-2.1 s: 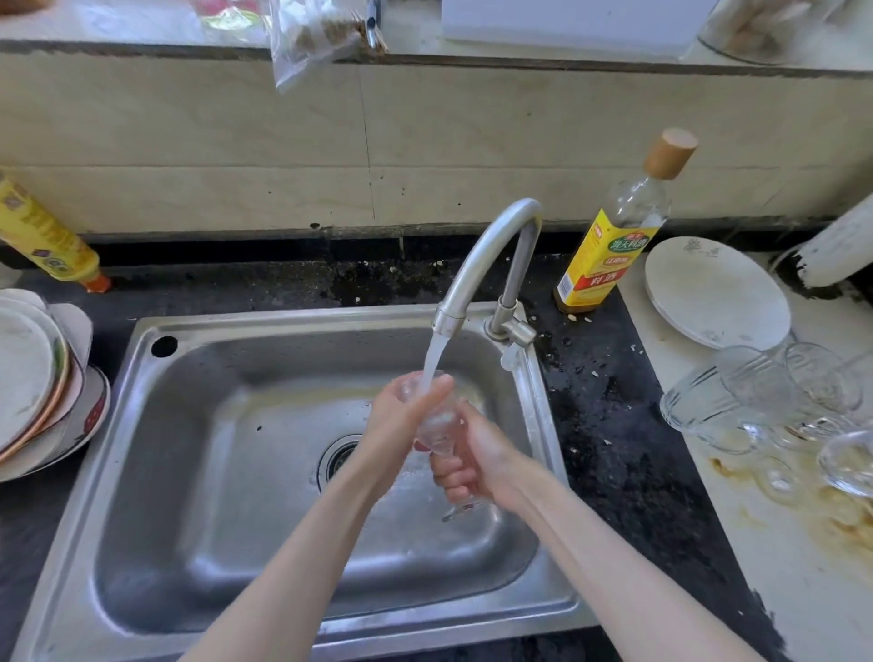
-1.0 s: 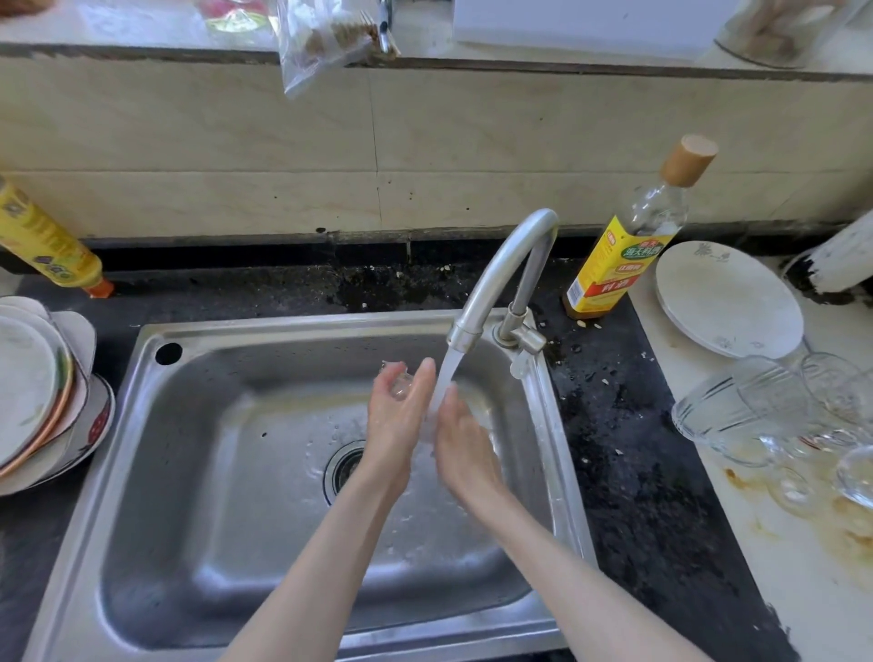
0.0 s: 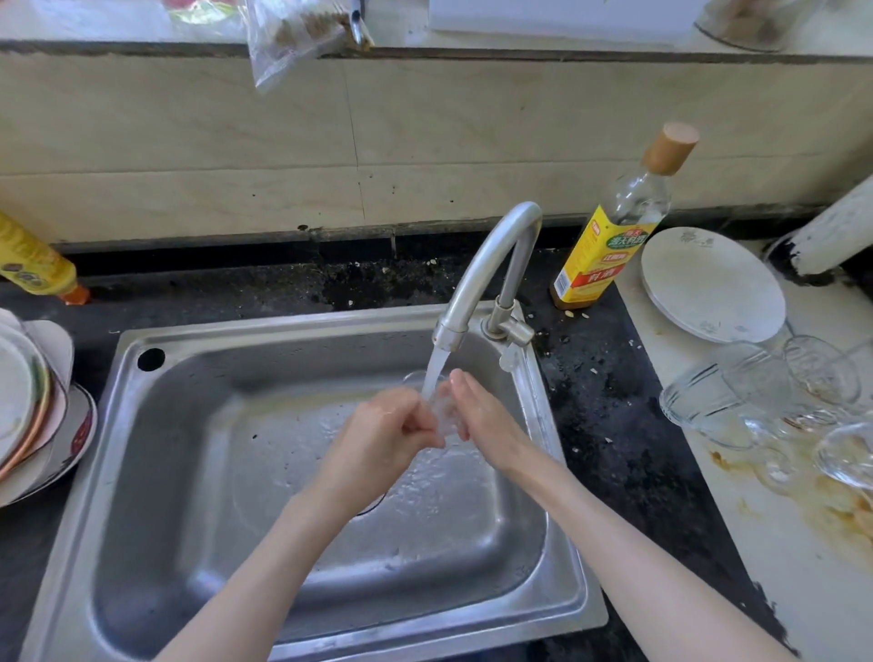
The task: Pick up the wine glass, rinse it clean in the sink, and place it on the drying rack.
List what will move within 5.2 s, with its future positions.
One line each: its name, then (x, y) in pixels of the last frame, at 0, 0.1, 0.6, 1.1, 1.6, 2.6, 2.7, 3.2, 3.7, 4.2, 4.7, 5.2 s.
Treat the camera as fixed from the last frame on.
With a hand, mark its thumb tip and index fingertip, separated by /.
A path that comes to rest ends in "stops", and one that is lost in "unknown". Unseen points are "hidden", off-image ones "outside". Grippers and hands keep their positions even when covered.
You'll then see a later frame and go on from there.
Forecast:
small clear wine glass: (442, 412) (439, 415) (450, 438) (443, 442) (434, 426) (398, 413) (391, 418) (376, 419) (389, 382) (425, 420) (442, 439) (428, 420)
left hand: (436, 438)/(423, 436) (443, 442)/(439, 442) (437, 470)/(452, 466) (428, 475)/(434, 462) (430, 454)/(413, 440) (391, 380)/(378, 400) (367, 383)/(373, 403) (339, 394)/(345, 411) (394, 343)/(378, 358) (439, 369)/(440, 389) (470, 402)/(458, 406) (470, 422)/(440, 384)
right hand: (452, 366)/(431, 405) (447, 369)/(431, 403) (449, 374)/(413, 434) (434, 382)/(424, 459) (444, 383)/(422, 437) (413, 418)/(415, 456) (423, 415)/(416, 442) (413, 389)/(405, 417) (394, 412)/(404, 434) (423, 439)/(430, 470) (437, 469)/(440, 497) (468, 421)/(454, 409)

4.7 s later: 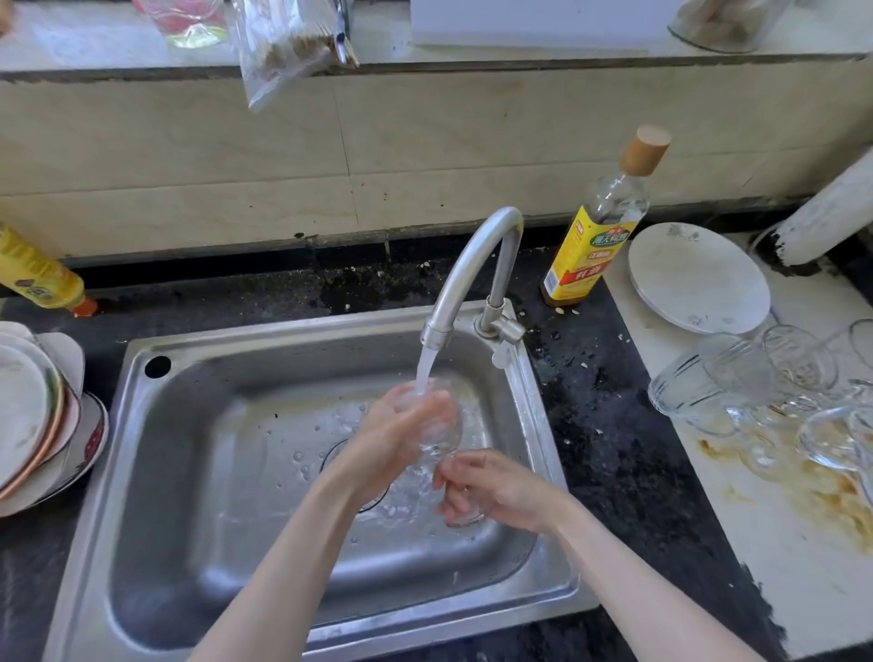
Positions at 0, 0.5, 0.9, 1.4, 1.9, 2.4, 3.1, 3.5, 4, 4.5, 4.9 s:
small clear wine glass: (435, 434) (422, 415) (425, 412) (421, 385) (404, 385) (423, 390) (437, 462) (459, 448) outside hidden hidden
metal faucet handle: (503, 351) (503, 351) (503, 351) (513, 331) stops
left hand: (459, 397)/(451, 402) (461, 417)/(432, 382) (463, 416)/(435, 376) (458, 380)/(428, 341) (444, 377)/(407, 348) (458, 399)/(423, 353) (447, 502)/(416, 447) (428, 505)/(416, 436) outside unknown
right hand: (431, 462)/(435, 489) (461, 417)/(448, 406) (494, 373)/(486, 369) (531, 327)/(505, 325) (560, 305)/(521, 316) (437, 402)/(408, 422) (438, 434)/(438, 459) (456, 454)/(450, 457) outside unknown

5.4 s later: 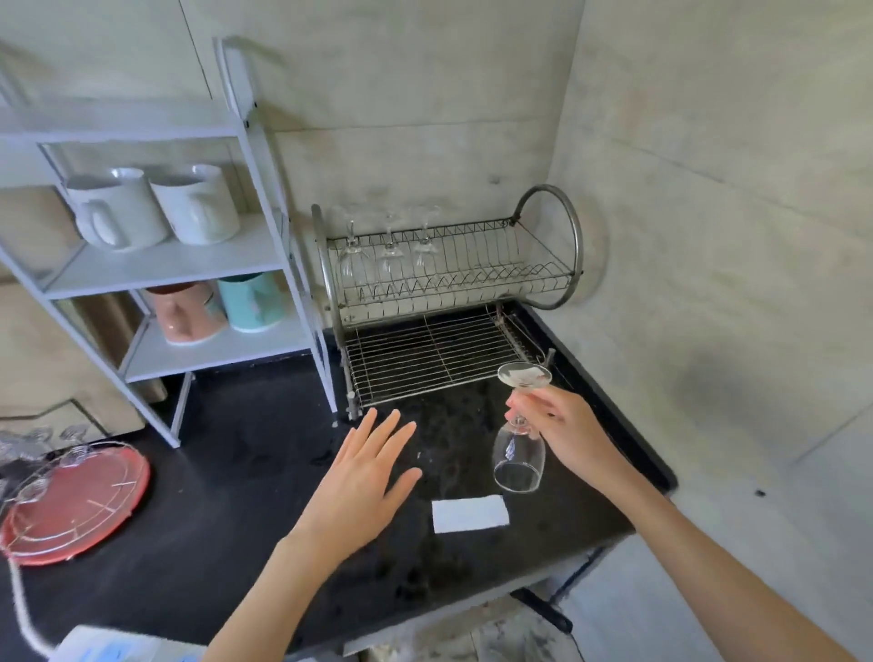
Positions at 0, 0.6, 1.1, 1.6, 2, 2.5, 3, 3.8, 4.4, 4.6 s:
small clear wine glass: (520, 434) (471, 226) (453, 257) (451, 257) (453, 255) (453, 255) hidden hidden hidden hidden
left hand: (426, 468)/(415, 411) (447, 300)/(421, 266) (440, 303)/(420, 287) (444, 299)/(420, 276) (448, 324)/(418, 289) outside unknown
right hand: (512, 397)/(503, 404) (477, 187)/(470, 193) (456, 223)/(450, 226) (456, 234)/(456, 228) (462, 283)/(464, 253) outside/(296, 622) unknown

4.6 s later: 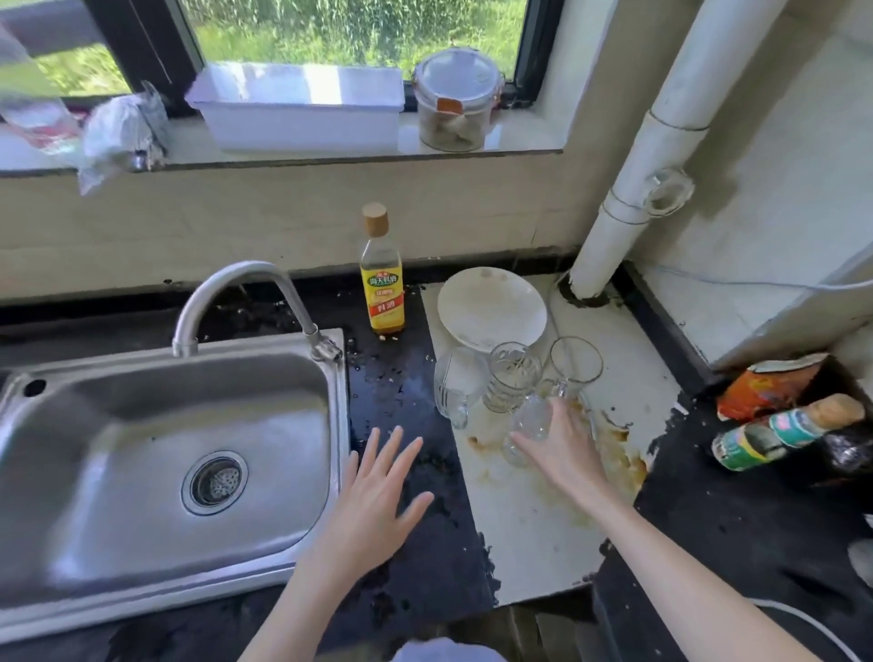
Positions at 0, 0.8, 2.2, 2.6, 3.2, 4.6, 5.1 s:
clear wine glass: (532, 424) (251, 443) (267, 423) (243, 436) (249, 434) (270, 417) (275, 406)
left hand: (432, 498)/(420, 427) (246, 459)/(219, 424) (255, 415)/(242, 391) (187, 387)/(232, 400) (227, 382)/(232, 377) (227, 406)/(229, 404) (207, 408)/(206, 420)
right hand: (508, 430)/(546, 393) (234, 396)/(264, 374) (267, 388)/(233, 407) (212, 401)/(194, 427) (239, 392)/(229, 434) (265, 376)/(248, 405) (247, 379)/(252, 388)

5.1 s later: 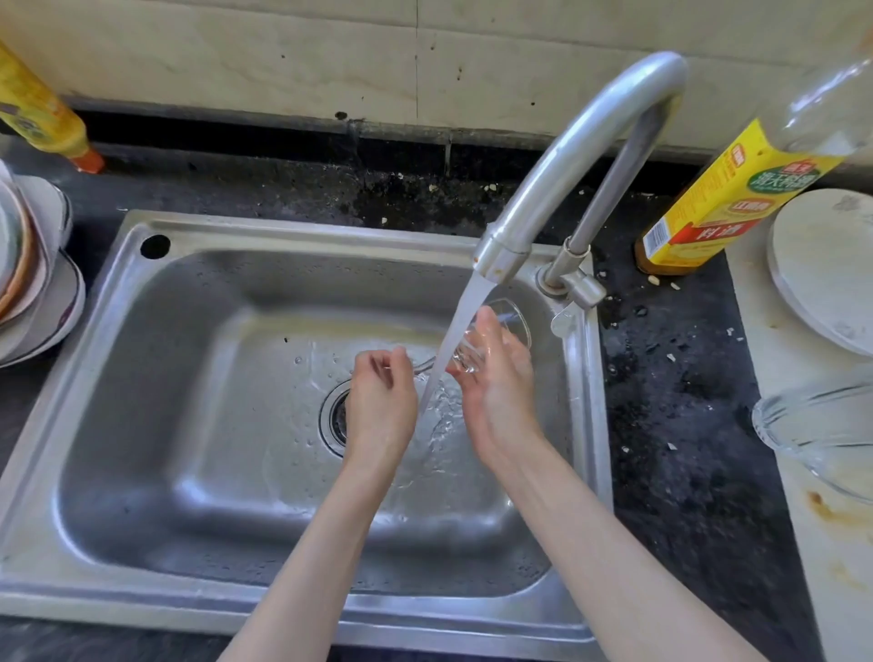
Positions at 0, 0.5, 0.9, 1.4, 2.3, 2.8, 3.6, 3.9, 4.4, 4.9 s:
clear wine glass: (471, 348) (450, 374) (451, 381) (478, 408) (453, 394) (469, 413) (437, 408) (431, 424) (442, 409) (453, 403)
metal faucet handle: (569, 317) (569, 317) (569, 317) (569, 317) (569, 317) (569, 317) (569, 317) (570, 328) (586, 291) (605, 287)
left hand: (401, 342)/(401, 362) (376, 378)/(396, 369) (471, 417)/(469, 389) (455, 420)/(463, 423) (453, 407)/(445, 400) (433, 443)/(454, 438) (414, 412)/(413, 414) (392, 410)/(393, 421) (393, 405)/(394, 412) (412, 422)/(406, 421)
right hand: (475, 312)/(469, 325) (406, 406)/(444, 329) (418, 418)/(444, 333) (463, 358)/(444, 384) (451, 348)/(431, 376) (468, 348)/(435, 430) (449, 413)/(433, 404) (553, 344)/(563, 309) (565, 318)/(594, 282) (622, 286)/(643, 261)

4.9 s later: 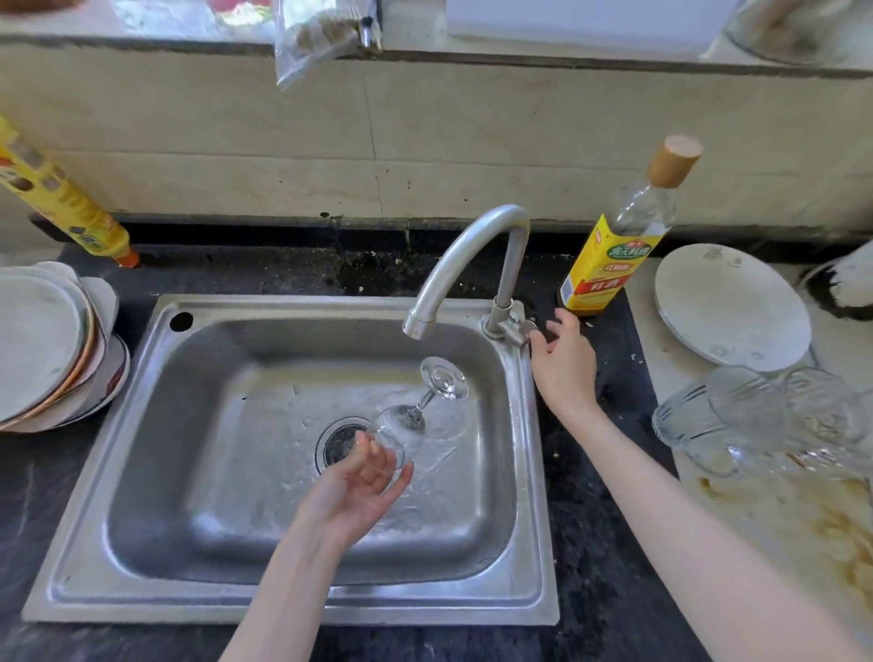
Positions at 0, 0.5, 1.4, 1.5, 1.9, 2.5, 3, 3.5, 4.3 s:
clear wine glass: (409, 422) (435, 432) outside hidden hidden hidden hidden hidden hidden
left hand: (378, 434)/(378, 439) (398, 444)/(408, 450) outside unknown
right hand: (536, 329)/(553, 309) (437, 408)/(429, 413) outside unknown

